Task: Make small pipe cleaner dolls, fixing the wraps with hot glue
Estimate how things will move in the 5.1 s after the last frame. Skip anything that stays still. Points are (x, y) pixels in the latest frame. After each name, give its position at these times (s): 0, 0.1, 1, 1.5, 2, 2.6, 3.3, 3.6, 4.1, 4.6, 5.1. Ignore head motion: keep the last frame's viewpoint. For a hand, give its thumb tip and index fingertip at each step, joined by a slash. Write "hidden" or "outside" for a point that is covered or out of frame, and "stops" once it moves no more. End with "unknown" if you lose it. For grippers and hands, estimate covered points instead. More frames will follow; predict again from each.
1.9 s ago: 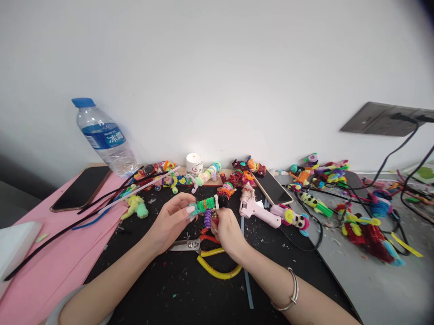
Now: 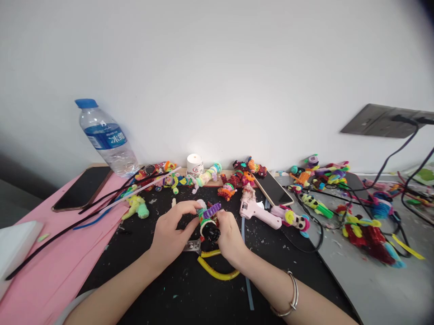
right hand: (218, 210)/(219, 230) (217, 211)/(220, 230) (215, 223)/(211, 227) (216, 217)/(212, 225) (220, 208)/(214, 223) (216, 220)/(209, 225) (217, 209)/(214, 223) (218, 209)/(212, 224) (218, 212)/(214, 225) (219, 210)/(214, 224) (219, 206)/(209, 223)

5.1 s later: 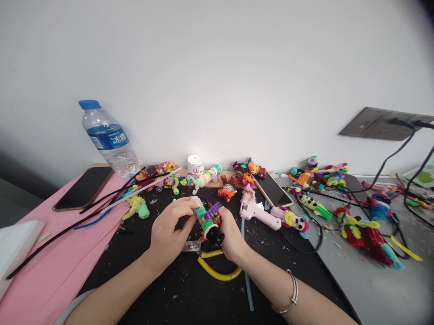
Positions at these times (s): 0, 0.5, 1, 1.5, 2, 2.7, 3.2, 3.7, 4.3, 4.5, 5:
green and pink pipe cleaner doll with a purple arm: (205, 221) (206, 221) (206, 221) (206, 221) (206, 221) (205, 220) (206, 222) (201, 200) (208, 209) stops
left hand: (192, 215)/(194, 215) (192, 215)/(195, 215) (193, 216)/(195, 215) (193, 216)/(194, 215) (193, 215)/(194, 214) (193, 216)/(195, 215) (193, 217)/(194, 216) (202, 209)/(197, 203) (207, 217)/(205, 213) stops
right hand: (219, 207)/(210, 223) (220, 206)/(214, 222) (218, 211)/(214, 225) (217, 207)/(212, 222) (219, 211)/(217, 225) (220, 207)/(218, 224) (225, 201)/(223, 225) (223, 201)/(222, 225) stops

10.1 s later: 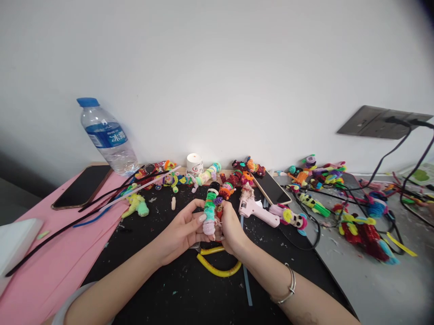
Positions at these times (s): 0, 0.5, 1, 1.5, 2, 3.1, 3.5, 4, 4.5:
green and pink pipe cleaner doll with a purple arm: (210, 209) (208, 206) (198, 190) (195, 183) (194, 186) (198, 201) (197, 201) (192, 198) (192, 196)
red lighter: (220, 211) (226, 207) (236, 191) (223, 203) (217, 211) (221, 211) (221, 211) (215, 209) (212, 210)
left hand: (206, 215)/(209, 209) (204, 213)/(207, 205) (192, 201)/(193, 192) (191, 196)/(188, 189) (192, 197)/(191, 190) (195, 207)/(191, 203) (191, 208)/(191, 207) (190, 210)/(188, 209) (191, 207)/(187, 209)
right hand: (219, 202)/(218, 218) (227, 194)/(224, 217) (230, 197)/(233, 192) (226, 206)/(223, 202) (230, 202)/(226, 195) (240, 198)/(235, 191) (240, 199)/(234, 193) (221, 210)/(220, 208) (220, 213)/(214, 208)

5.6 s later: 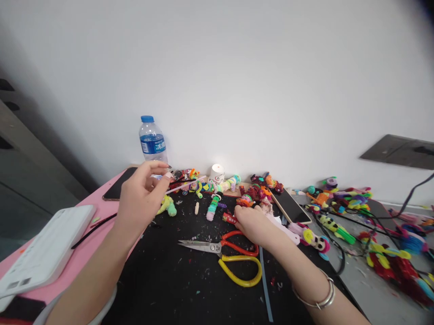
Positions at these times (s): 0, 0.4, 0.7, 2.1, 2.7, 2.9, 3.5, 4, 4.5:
red lighter: (231, 219) (187, 207) (182, 205) stops
pale pink pipe cleaner: (182, 187) (181, 186) (176, 188) hidden (216, 239) (220, 243) (226, 259) (240, 204) (228, 248)
small cream pipe cleaner piece: (197, 209) (196, 210) (195, 211) (245, 206) (243, 212) (241, 209) (244, 227) (239, 222) (226, 203)
left hand: (169, 175)/(168, 169) (167, 185)/(169, 185) (162, 189)/(156, 198) unknown
right hand: (238, 221)/(238, 219) (186, 209)/(193, 208) (197, 205)/(195, 201) (239, 207)/(232, 202) (235, 203)/(235, 203) (237, 206)/(236, 204) (233, 205)/(230, 204) (264, 176)/(265, 181) (239, 195)/(243, 196)

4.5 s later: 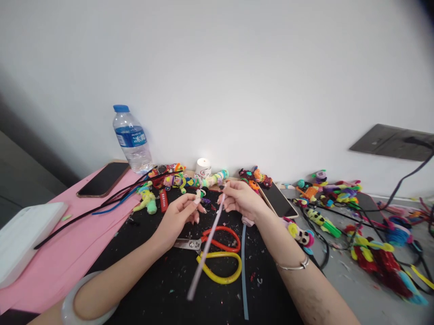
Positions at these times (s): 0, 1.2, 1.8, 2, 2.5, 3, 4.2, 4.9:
pale pink pipe cleaner: (207, 244) (183, 253) (171, 265) (175, 261) (175, 264) (175, 265) (173, 263) (180, 259)
small cream pipe cleaner piece: (198, 196) (213, 214) (213, 213) (213, 213) (213, 214) (213, 214) (207, 209) (215, 224)
pink hot glue gun: (250, 218) (254, 214) (264, 217) (253, 226) (252, 225) (249, 227) (251, 213) (250, 215)
left hand: (201, 200)/(202, 204) (212, 218)/(213, 222) (209, 218)/(212, 218) (208, 219)/(211, 221) (209, 221)/(211, 224) (210, 221)/(212, 228) (205, 214)/(206, 219) (211, 227)/(212, 232)
right hand: (221, 189)/(225, 190) (265, 226)/(262, 211) (253, 224)/(252, 217) (243, 233)/(243, 234) (241, 232)/(242, 236) (239, 233)/(243, 238) (258, 224)/(255, 212) (220, 213)/(213, 215)

